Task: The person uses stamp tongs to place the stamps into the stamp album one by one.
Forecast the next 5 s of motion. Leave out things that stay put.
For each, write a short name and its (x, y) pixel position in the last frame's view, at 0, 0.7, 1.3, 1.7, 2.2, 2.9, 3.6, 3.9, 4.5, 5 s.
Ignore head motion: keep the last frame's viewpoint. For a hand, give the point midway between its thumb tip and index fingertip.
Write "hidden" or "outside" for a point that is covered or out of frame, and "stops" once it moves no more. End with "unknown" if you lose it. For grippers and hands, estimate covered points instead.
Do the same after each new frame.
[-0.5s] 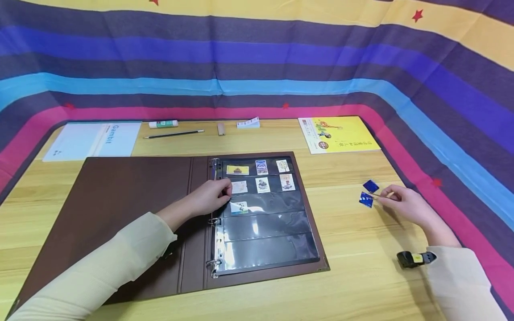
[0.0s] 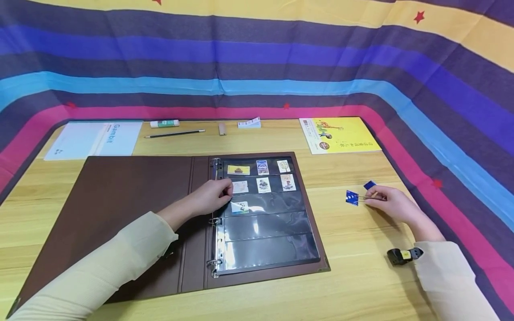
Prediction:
metal stamp tongs: (368, 197) (364, 196) (365, 187) (322, 173) (276, 175) (272, 193) (302, 168) (362, 173) (377, 194) (372, 188)
blue stamp with white pattern: (352, 198) (351, 198) (349, 191) (307, 179) (264, 183) (264, 203) stops
right hand: (369, 201) (370, 202) (372, 191) (327, 176) (280, 177) (277, 192) (309, 173) (366, 177) (383, 199) (380, 194)

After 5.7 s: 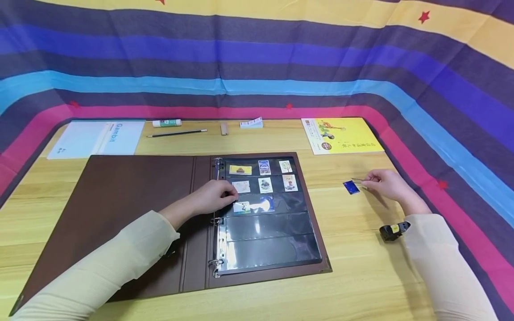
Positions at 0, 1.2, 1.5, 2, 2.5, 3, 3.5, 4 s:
metal stamp tongs: (361, 181) (305, 171) (292, 176) (294, 188) (293, 186) (290, 191) (313, 171) (321, 177)
dark blue stamp: (351, 187) (292, 178) (280, 184) (283, 195) (284, 199) (285, 203) stops
right hand: (366, 184) (312, 175) (298, 180) (300, 190) (299, 187) (294, 191) (316, 175) (327, 184)

